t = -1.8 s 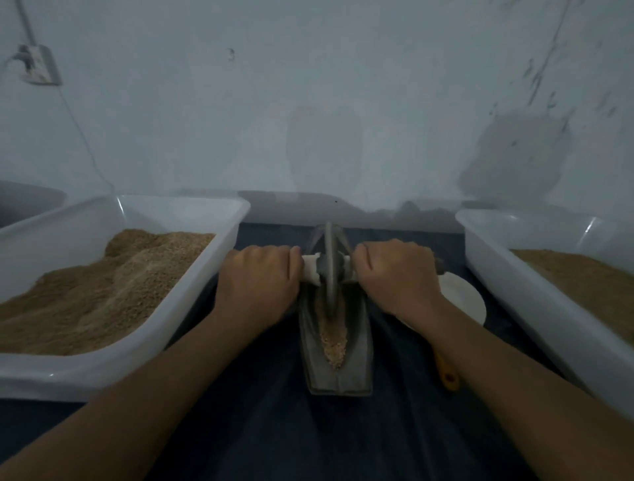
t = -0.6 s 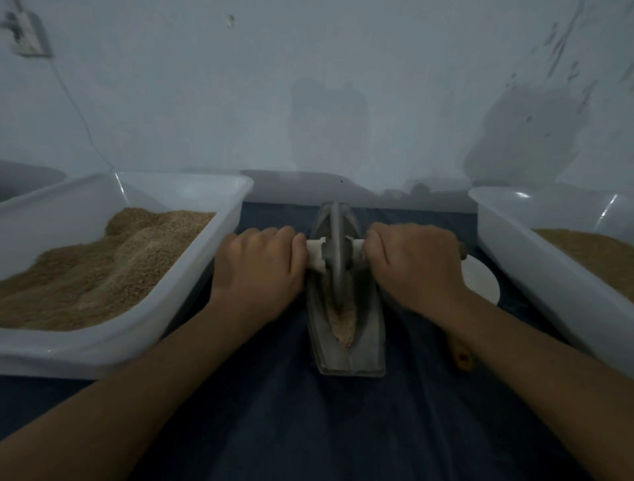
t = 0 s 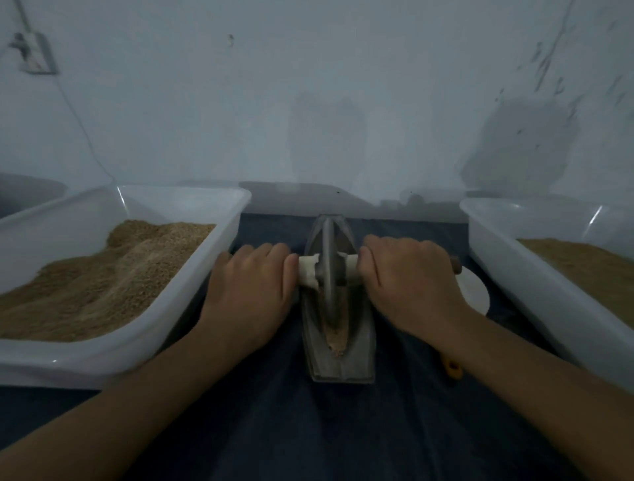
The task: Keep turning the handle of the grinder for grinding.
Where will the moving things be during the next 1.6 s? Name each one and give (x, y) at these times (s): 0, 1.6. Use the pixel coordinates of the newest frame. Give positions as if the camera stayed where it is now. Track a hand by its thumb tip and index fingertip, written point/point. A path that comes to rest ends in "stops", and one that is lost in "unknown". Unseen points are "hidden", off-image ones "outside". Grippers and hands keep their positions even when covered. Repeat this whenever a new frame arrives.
left hand: (290, 255)/(283, 274) (274, 237)/(272, 278)
right hand: (370, 248)/(382, 268) (435, 209)/(454, 251)

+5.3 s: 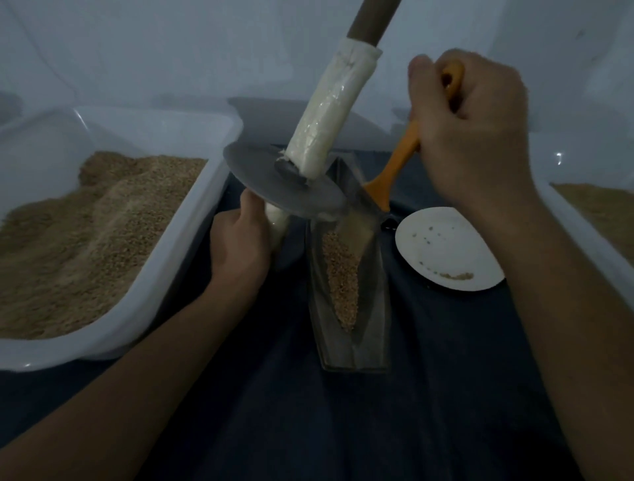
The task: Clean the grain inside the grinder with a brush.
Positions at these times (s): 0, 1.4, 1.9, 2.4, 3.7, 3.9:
metal grinding wheel with white-wrapped wooden axle: (288, 181) hidden hidden (294, 186) (309, 191) (322, 202)
orange-handled brush: (393, 169) (398, 216) (392, 233) (388, 234) (470, 254) (441, 274)
right hand: (417, 58)/(426, 119) (437, 108)/(449, 176) (425, 118)/(438, 188) (417, 127)/(425, 196) (450, 245)/(445, 235) (431, 316)/(426, 299)

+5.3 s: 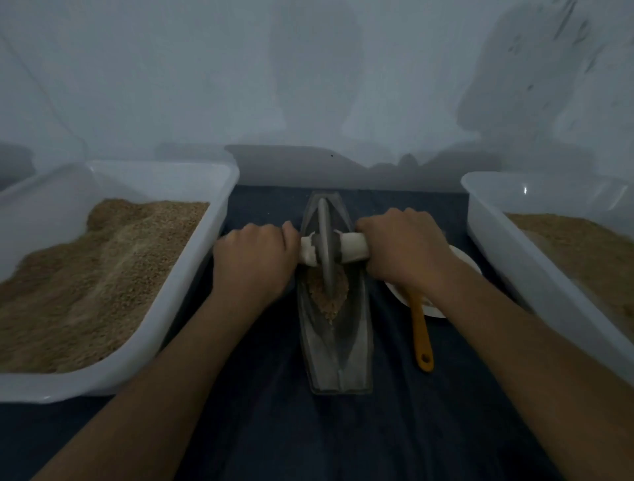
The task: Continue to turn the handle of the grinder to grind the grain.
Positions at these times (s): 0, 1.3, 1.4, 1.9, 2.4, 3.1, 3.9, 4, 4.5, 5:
metal grinding wheel with white-wrapped wooden axle: (326, 248) (328, 280) (326, 260) (328, 258) (331, 280) (335, 258) (328, 222) (330, 248) (331, 219) (321, 219)
left hand: (275, 245)/(273, 244) (272, 278)/(269, 290) (268, 264)/(269, 272) (282, 252)/(277, 260) (286, 257)/(280, 246) (294, 233)/(282, 220) (285, 202)/(283, 222) (284, 221)/(278, 239) (284, 197)/(288, 216) (282, 204)/(280, 223)
right hand: (366, 259)/(362, 240) (385, 294)/(383, 268) (374, 270)/(376, 249) (354, 234)/(342, 210) (371, 254)/(368, 259) (374, 227)/(374, 252) (360, 195)/(367, 221) (366, 219)/(368, 236) (362, 192)/(369, 221) (354, 183)/(362, 204)

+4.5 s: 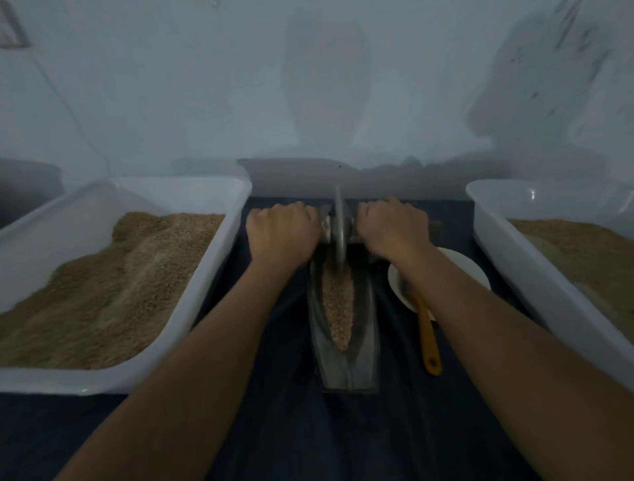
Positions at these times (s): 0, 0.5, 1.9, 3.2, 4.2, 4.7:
metal grinding wheel with white-wrapped wooden axle: (339, 228) (329, 228) (345, 280) (344, 277) (345, 272) (338, 244)
left hand: (294, 207)/(298, 225) (292, 214)/(290, 232) (307, 261)/(294, 238) (301, 251)/(295, 236) (295, 247)/(295, 264) (303, 226)/(294, 246)
right hand: (368, 202)/(376, 229) (360, 193)/(369, 213) (381, 255)/(376, 238) (378, 256)/(382, 237) (374, 248)/(374, 243) (362, 218)/(372, 247)

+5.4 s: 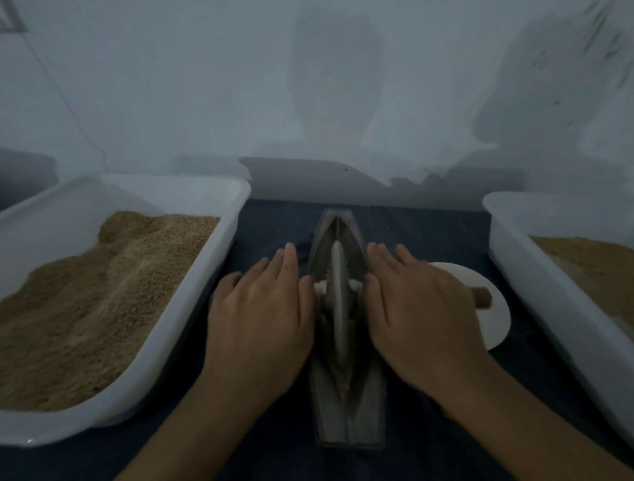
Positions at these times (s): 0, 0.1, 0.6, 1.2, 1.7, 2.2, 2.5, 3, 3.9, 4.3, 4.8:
metal grinding wheel with white-wrapped wooden axle: (340, 300) (338, 302) (341, 307) (339, 289) (334, 250) (340, 233) (348, 298) (348, 255) (342, 279) (340, 273) (334, 237)
left hand: (297, 279)/(285, 260) (299, 282)/(286, 258) (300, 285)/(288, 259) (301, 269)/(297, 269) (301, 232)/(296, 245) (306, 215)/(301, 231) (301, 272)/(298, 281) (313, 227)/(304, 246) (307, 260)/(299, 265) (307, 250)/(303, 264) (302, 220)/(297, 225)
right hand: (373, 271)/(374, 249) (373, 273)/(373, 250) (378, 281)/(379, 249) (371, 262)/(375, 246) (362, 223)/(372, 220) (367, 206)/(376, 235) (382, 272)/(385, 256) (377, 234)/(380, 260) (373, 251)/(375, 240) (371, 244)/(373, 240) (362, 208)/(375, 235)

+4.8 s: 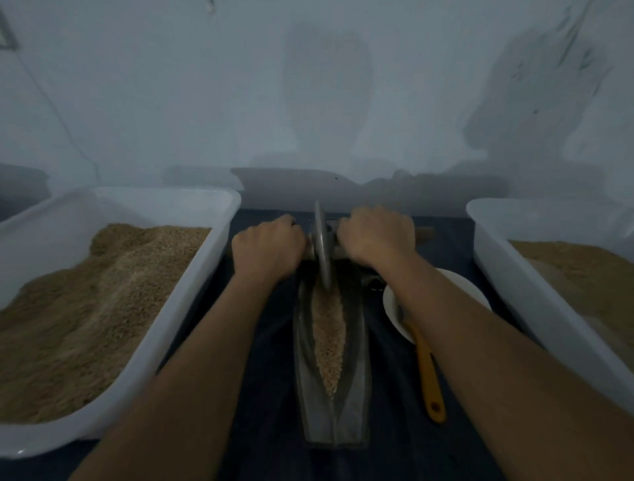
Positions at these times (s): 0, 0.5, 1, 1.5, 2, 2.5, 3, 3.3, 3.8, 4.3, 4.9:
metal grinding wheel with white-wrapped wooden axle: (323, 245) (333, 240) (327, 264) (330, 292) (327, 278) (318, 244) (333, 245) (329, 276) (319, 244) (330, 263) (329, 277)
left hand: (291, 229)/(287, 234) (301, 218)/(294, 221) (293, 241)/(289, 242) (289, 266)/(289, 269) (296, 251)/(291, 254) (291, 235)/(285, 242) (302, 228)/(289, 247) (295, 250)/(289, 256) (287, 234)/(284, 253) (294, 245)/(286, 266) (290, 259)/(287, 284)
right hand: (349, 217)/(362, 242) (355, 216)/(365, 235) (353, 235)/(361, 233) (360, 262)/(360, 245) (355, 252)/(362, 236) (345, 214)/(355, 234) (355, 220)/(361, 232) (359, 249)/(365, 239) (339, 215)/(357, 247) (356, 241)/(358, 262) (350, 248)/(351, 230)

